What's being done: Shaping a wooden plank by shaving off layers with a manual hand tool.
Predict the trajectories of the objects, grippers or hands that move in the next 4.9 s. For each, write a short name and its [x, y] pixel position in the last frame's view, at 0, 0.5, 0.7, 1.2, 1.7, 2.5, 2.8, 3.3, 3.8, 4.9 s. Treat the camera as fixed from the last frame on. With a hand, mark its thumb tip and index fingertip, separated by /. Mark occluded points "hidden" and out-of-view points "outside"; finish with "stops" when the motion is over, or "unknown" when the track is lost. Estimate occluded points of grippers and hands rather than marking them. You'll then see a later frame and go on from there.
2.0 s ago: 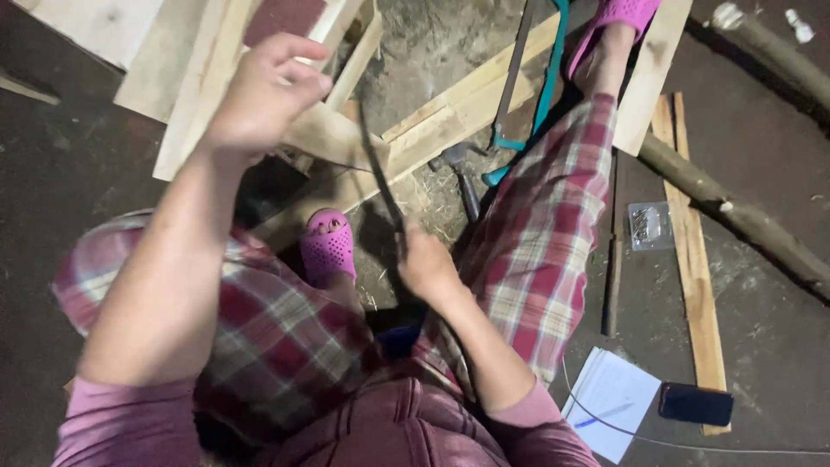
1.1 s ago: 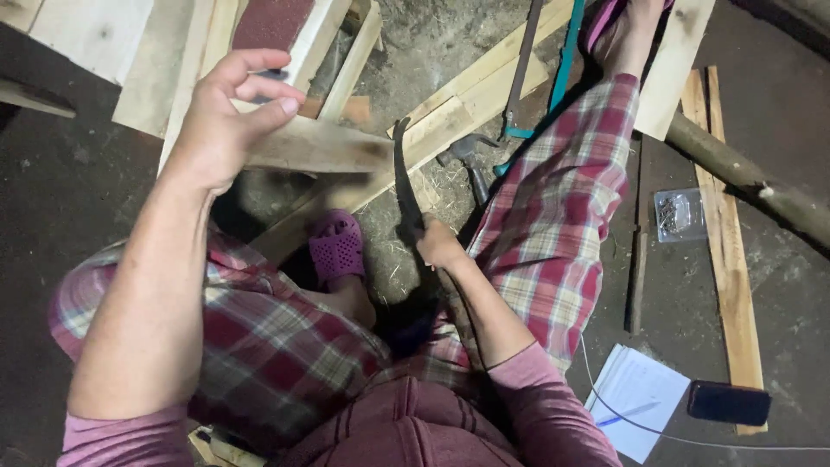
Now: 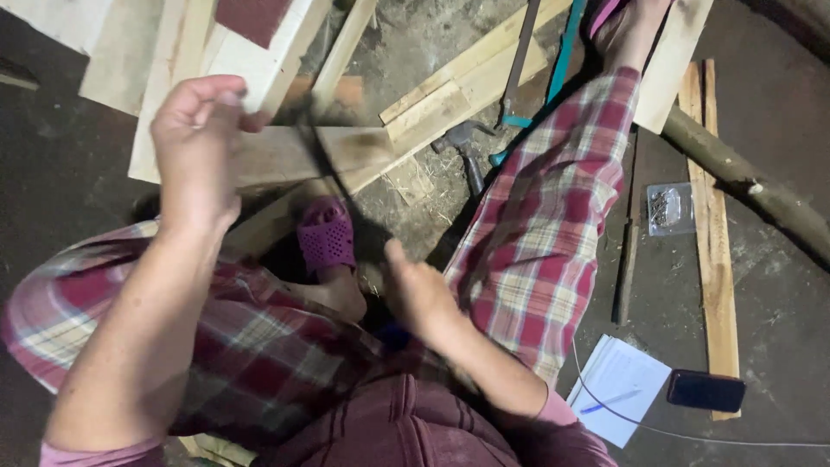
short pale wooden plank: [283, 156] [287, 169] [286, 170] [305, 180] [297, 147] [303, 153] [322, 156] [289, 154] [278, 149] [295, 142]
curved billhook knife with wooden handle: [392, 254] [423, 248] [421, 248] [423, 246] [424, 246] [438, 240] [437, 240] [435, 241] [416, 231] [420, 220]
left hand: [238, 100]/[245, 84] [246, 120]/[253, 103] [246, 116]/[257, 103] [305, 156]/[294, 140] [273, 159]/[273, 141] [316, 153]/[288, 169] [320, 158]/[299, 164] [256, 104]/[255, 91] [213, 119]/[244, 107] [265, 127]/[262, 91]
right hand: [395, 271]/[399, 254] [414, 243]/[417, 235] [414, 239]/[418, 236] [415, 244]/[420, 233] [416, 247]/[419, 230] [427, 235]/[426, 230] [426, 233]/[424, 230] [425, 237]/[424, 231] [407, 229]/[409, 220] [410, 215]/[411, 200]

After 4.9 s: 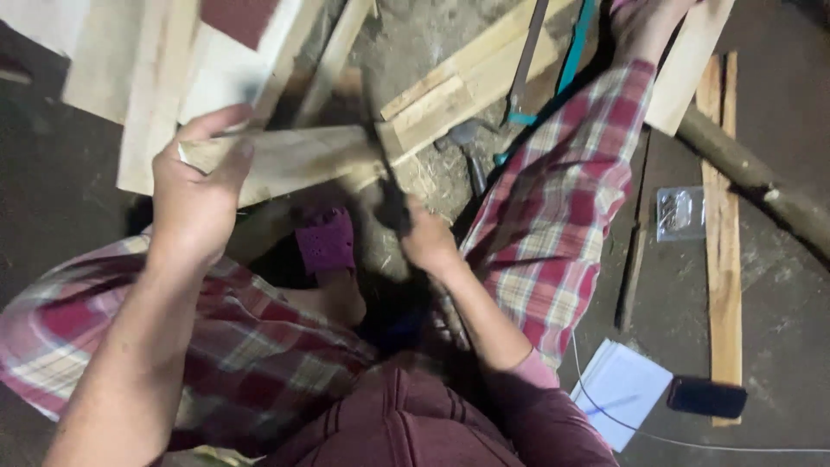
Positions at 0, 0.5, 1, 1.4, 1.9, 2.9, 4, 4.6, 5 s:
short pale wooden plank: [283, 161] [285, 163] [289, 171] [295, 170] [325, 153] [326, 160] [290, 166] [285, 161] [281, 156]
curved billhook knife with wooden handle: [411, 231] [396, 239] [419, 235] [424, 234] [430, 236] [432, 234] [421, 230] [416, 242] [420, 236]
left hand: [253, 147]/[250, 112] [241, 145]/[246, 110] [263, 151]/[278, 120] [274, 149]/[289, 124] [307, 112]/[324, 99] [326, 135]/[324, 120] [260, 128]/[292, 144] [231, 117]/[264, 119] [224, 123]/[254, 119]
right hand: [401, 226]/[403, 211] [385, 250]/[386, 234] [409, 235]/[410, 229] [408, 235]/[414, 224] [423, 234]/[426, 224] [416, 231]/[422, 229] [413, 236]/[418, 219] [408, 240]/[406, 225] [411, 238]/[414, 227]

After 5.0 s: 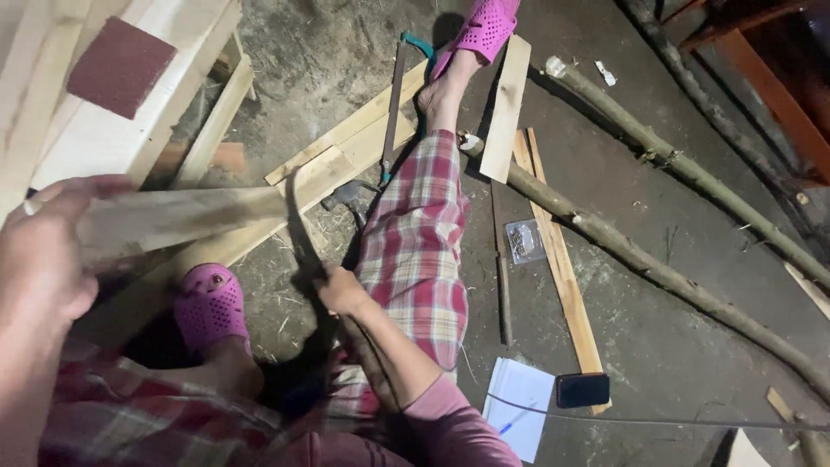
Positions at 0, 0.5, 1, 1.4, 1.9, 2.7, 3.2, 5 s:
short pale wooden plank: [156, 218] [147, 235] [136, 232] [135, 233] [149, 224] [146, 233] [156, 235] [184, 218]
curved billhook knife with wooden handle: [326, 283] [321, 300] [315, 301] [323, 296] [277, 306] [305, 306] [324, 289] [304, 305]
left hand: [80, 189]/[120, 182] [81, 213]/[119, 193] [76, 201]/[109, 184] [83, 196]/[122, 184] [94, 192]/[132, 179] [99, 201]/[124, 184] [104, 207]/[123, 193] [152, 188]/[175, 176]
right hand: [317, 287]/[318, 276] [322, 297]/[321, 284] [325, 301]/[325, 277] [327, 292]/[332, 272] [292, 299]/[296, 278] [314, 302]/[317, 270] [324, 281]/[323, 259] unknown

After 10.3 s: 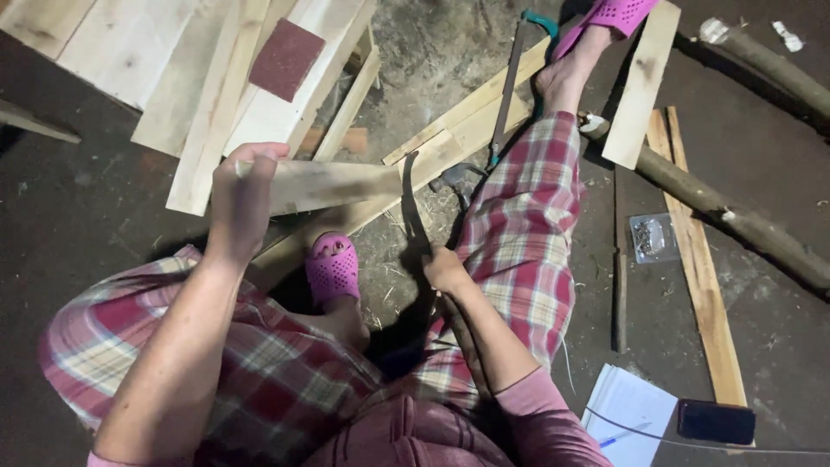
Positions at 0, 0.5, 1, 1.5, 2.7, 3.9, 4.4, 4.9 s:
short pale wooden plank: [315, 184] [325, 186] [327, 198] [339, 197] [330, 199] [319, 168] [326, 164] [325, 163]
curved billhook knife with wooden handle: [432, 263] [403, 269] [433, 265] [436, 264] [447, 268] [392, 270] [401, 269] [390, 272]
left hand: [272, 144]/[285, 139] [307, 153]/[312, 149] [294, 176]/[302, 167] [307, 189]/[318, 202] [331, 213]/[309, 177] [292, 98]/[287, 130] [299, 86]/[293, 123] [286, 87]/[291, 116]
right hand: [429, 256]/[430, 259] [401, 264]/[399, 249] [421, 257]/[429, 240] [429, 259]/[432, 245] [443, 256]/[444, 245] [412, 269]/[412, 231] [416, 278]/[414, 242] [410, 279]/[407, 247]

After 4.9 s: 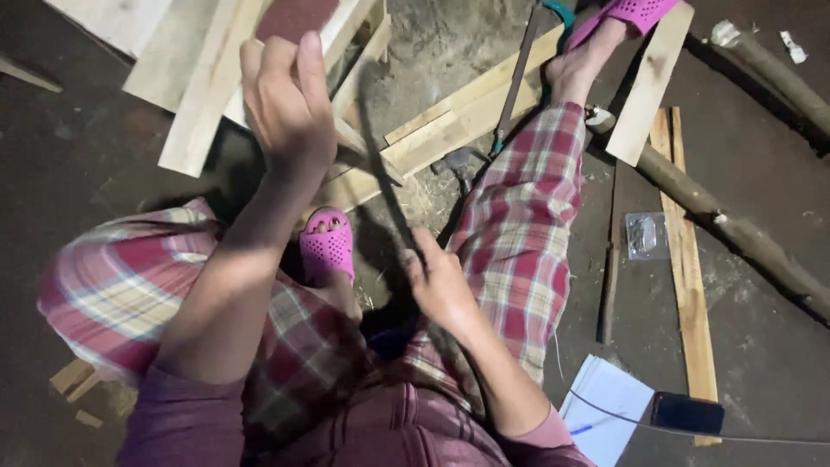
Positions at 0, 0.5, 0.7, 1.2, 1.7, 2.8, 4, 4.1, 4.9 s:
short pale wooden plank: [340, 132] [333, 133] [327, 132] [336, 138] [335, 147] [331, 132] [321, 134] [320, 137] [314, 170]
curved billhook knife with wooden handle: [412, 252] [402, 257] [418, 251] [442, 253] [427, 255] [404, 251] [400, 259] [413, 258] [437, 256]
left hand: [305, 44]/[306, 77] [284, 51]/[293, 76] [269, 49]/[291, 72] [315, 63]/[306, 71] [323, 54]/[303, 93] [310, 53]/[295, 78] [283, 85]/[288, 53] [279, 87]/[285, 59] [287, 77]/[307, 54]
right hand: [415, 262]/[413, 229] [406, 264]/[401, 233] [416, 255]/[411, 226] [436, 246]/[427, 232] [422, 252]/[414, 226] [406, 254]/[400, 221] [398, 262]/[386, 234] [407, 256]/[396, 235] [428, 224]/[442, 207]

